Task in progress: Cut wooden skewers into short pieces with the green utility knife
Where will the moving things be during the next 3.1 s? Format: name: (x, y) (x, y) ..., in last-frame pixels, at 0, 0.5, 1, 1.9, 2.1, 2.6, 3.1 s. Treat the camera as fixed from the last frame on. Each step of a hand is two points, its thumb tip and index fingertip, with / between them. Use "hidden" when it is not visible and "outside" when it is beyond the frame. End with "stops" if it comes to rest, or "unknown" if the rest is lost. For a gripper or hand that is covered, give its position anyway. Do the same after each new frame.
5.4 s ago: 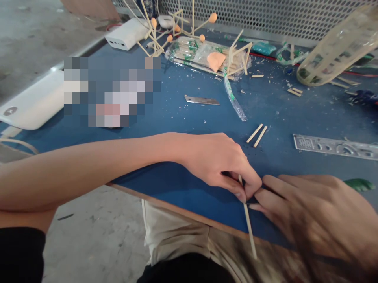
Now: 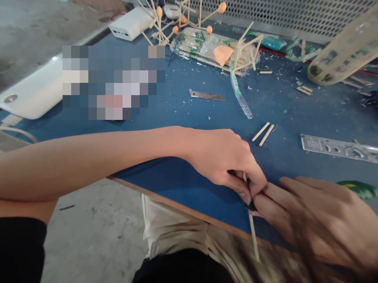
green utility knife: hidden hidden (361, 185) (364, 187) (361, 182) (361, 185) (364, 194)

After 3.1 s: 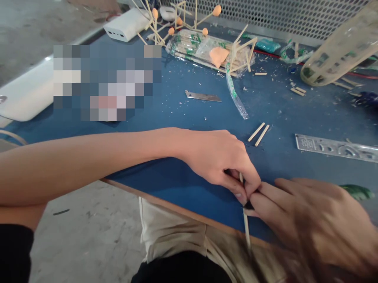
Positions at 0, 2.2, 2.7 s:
long wooden skewer: (246, 219) (243, 213) (242, 211)
green utility knife: (354, 192) (341, 182) (341, 183)
right hand: (268, 210)/(254, 206) (269, 207)/(272, 215) (271, 208)/(264, 209)

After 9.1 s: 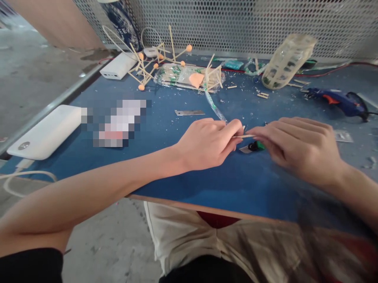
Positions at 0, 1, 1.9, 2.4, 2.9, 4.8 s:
long wooden skewer: (245, 136) (251, 147) (240, 193) (233, 190) stops
green utility knife: (258, 145) (258, 145) (286, 114) (267, 168) (261, 170) hidden
left hand: (241, 138)/(235, 138) (241, 148)/(243, 153) (233, 174)/(231, 182) (232, 177)/(228, 184) (231, 179)/(228, 183) (231, 181)/(223, 183)
right hand: (258, 141)/(252, 136) (258, 150)/(252, 154) (288, 122)/(282, 124) (260, 182)/(254, 164) (257, 180)/(254, 165) unknown

